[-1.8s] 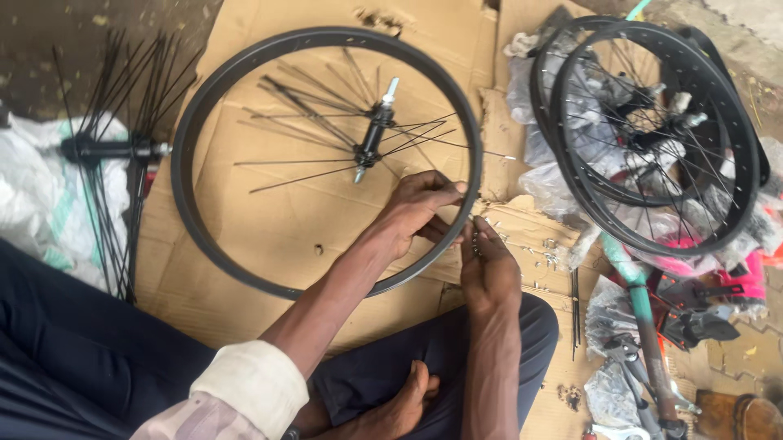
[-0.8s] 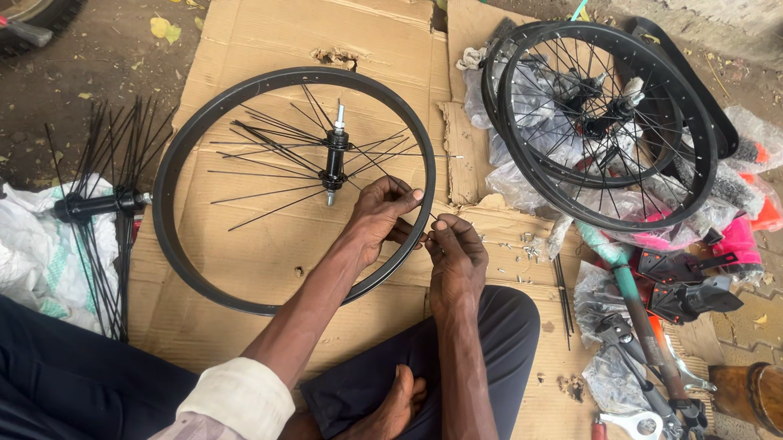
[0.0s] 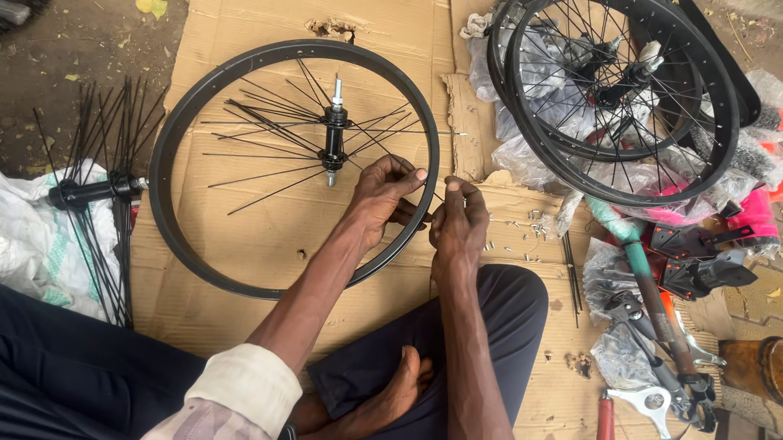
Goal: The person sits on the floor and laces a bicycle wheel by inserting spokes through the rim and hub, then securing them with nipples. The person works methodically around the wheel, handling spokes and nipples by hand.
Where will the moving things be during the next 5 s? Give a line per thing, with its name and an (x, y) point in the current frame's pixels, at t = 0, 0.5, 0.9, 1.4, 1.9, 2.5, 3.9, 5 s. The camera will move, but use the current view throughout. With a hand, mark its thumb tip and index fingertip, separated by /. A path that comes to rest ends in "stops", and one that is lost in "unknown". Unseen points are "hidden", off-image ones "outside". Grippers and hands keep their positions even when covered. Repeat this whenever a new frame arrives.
black bicycle rim: (294, 169) (285, 163) (278, 172) (270, 185) (272, 184) (260, 189) (270, 175) (281, 171)
black hub with spokes: (334, 137) (327, 129) (320, 135) (313, 149) (305, 156) (293, 162) (298, 155) (308, 145)
left hand: (427, 172)/(415, 178) (421, 164)/(410, 172) (414, 170)/(404, 177) (407, 182)/(398, 188) (409, 183)/(398, 188) (398, 190)/(389, 193) (404, 182)/(395, 186) (413, 176)/(405, 182)
right hand: (455, 186)/(448, 184) (458, 181)/(446, 187) (451, 191)/(435, 195) (441, 208)/(433, 203) (450, 198)/(436, 198) (431, 213)/(426, 230) (431, 212)/(430, 203) (450, 187)/(438, 184)

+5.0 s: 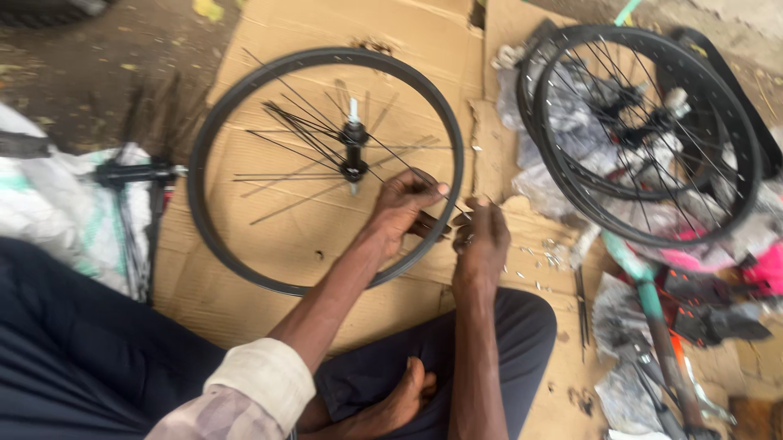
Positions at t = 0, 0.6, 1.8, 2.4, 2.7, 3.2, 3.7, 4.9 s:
black bicycle rim: (325, 171) (325, 179) (327, 182) stops
black hub with spokes: (354, 150) (350, 157) (339, 129) (334, 134) (332, 130) (329, 137) (344, 141) (336, 143)
left hand: (447, 189)/(438, 193) (392, 166)/(403, 190) (358, 167)/(358, 165) (361, 195)/(348, 189) (351, 168)/(353, 165) (306, 119)/(301, 115) (317, 121)/(313, 114) (310, 149)/(328, 159)
right hand: (481, 203)/(468, 200) (413, 231)/(421, 221) (428, 210)/(430, 194) (427, 202)/(430, 188) (425, 205)/(431, 188) stops

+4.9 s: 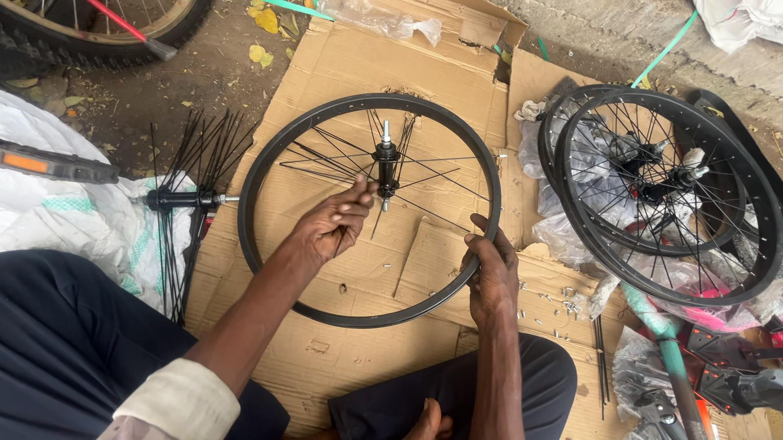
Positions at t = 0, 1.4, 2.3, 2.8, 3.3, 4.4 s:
black bicycle rim: (369, 210) (363, 207) (352, 202) (355, 200) stops
left hand: (361, 174)/(377, 184) (456, 208)/(455, 219) (460, 212)/(458, 225) (467, 217)/(459, 230) (467, 217)/(463, 230) (443, 239)/(440, 250)
right hand: (469, 239)/(470, 219) (492, 256)/(484, 242) (490, 239)/(490, 235) (486, 238)/(487, 233) (509, 219)/(489, 224) (501, 212)/(493, 212)

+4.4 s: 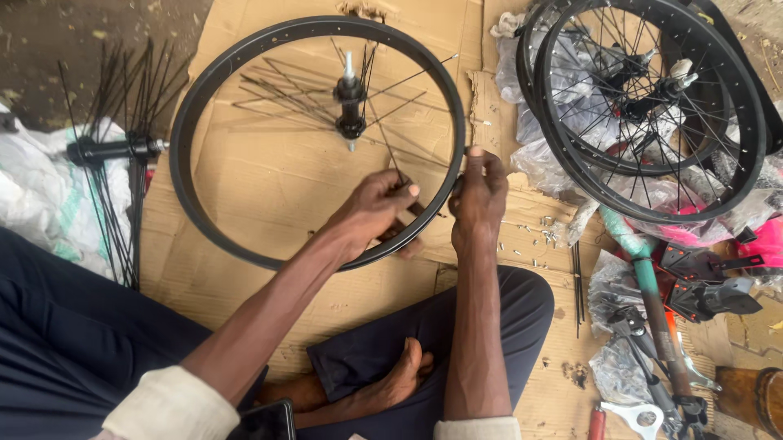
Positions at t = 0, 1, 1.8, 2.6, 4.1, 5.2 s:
black bicycle rim: (317, 144) (325, 126) (319, 123) (319, 117) (328, 126) (329, 126)
black hub with spokes: (350, 106) (346, 113) (346, 113) (346, 111) (331, 86) (337, 98)
left hand: (415, 189)/(414, 201) (447, 154)/(436, 159) (440, 143)/(427, 143) (429, 127)/(428, 137) (353, 96)/(364, 93) (337, 133)/(339, 119)
right hand: (478, 153)/(469, 154) (480, 188)/(478, 189) (463, 181)/(467, 175) (477, 161)/(467, 163) (441, 161)/(440, 150) (442, 161)/(441, 149)

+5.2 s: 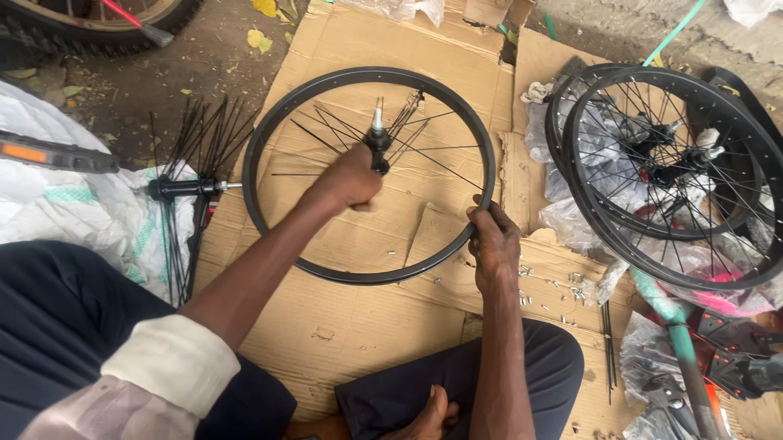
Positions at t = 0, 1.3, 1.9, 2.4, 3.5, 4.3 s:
left hand: (375, 181)/(377, 169) (367, 168)/(389, 146) (458, 200)/(455, 212) (464, 195)/(449, 192) (455, 183)/(440, 189) (457, 188)/(444, 196)
right hand: (472, 212)/(471, 201) (474, 211)/(473, 200) (481, 201)/(473, 201) (499, 232)/(501, 217) (493, 218)/(493, 214) (488, 206)/(485, 206)

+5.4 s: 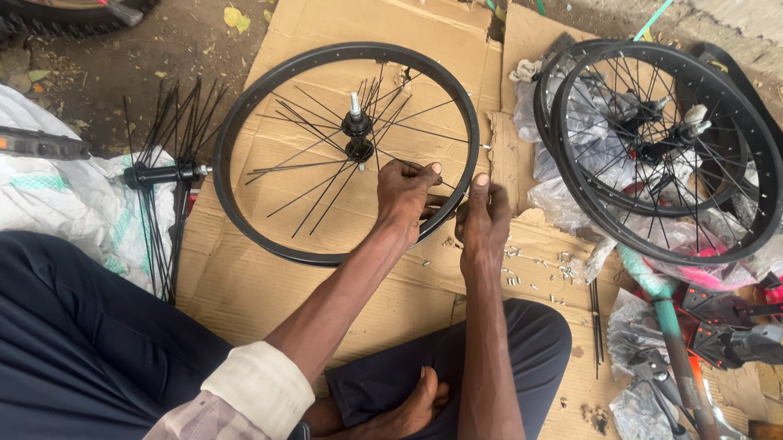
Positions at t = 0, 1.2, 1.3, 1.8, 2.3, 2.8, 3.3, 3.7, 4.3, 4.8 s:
left hand: (439, 164)/(426, 173) (455, 172)/(447, 180) (452, 174)/(442, 182) (462, 175)/(452, 181) (454, 162)/(443, 164) (452, 175)/(442, 176) stops
right hand: (484, 181)/(472, 192) (480, 217)/(480, 205) (486, 212)/(484, 204) (497, 203)/(491, 201) (483, 199)/(484, 192) (471, 201)/(470, 201) (468, 201)/(465, 200) (480, 189)/(476, 189) (476, 200)/(475, 190) (477, 194)/(476, 187)

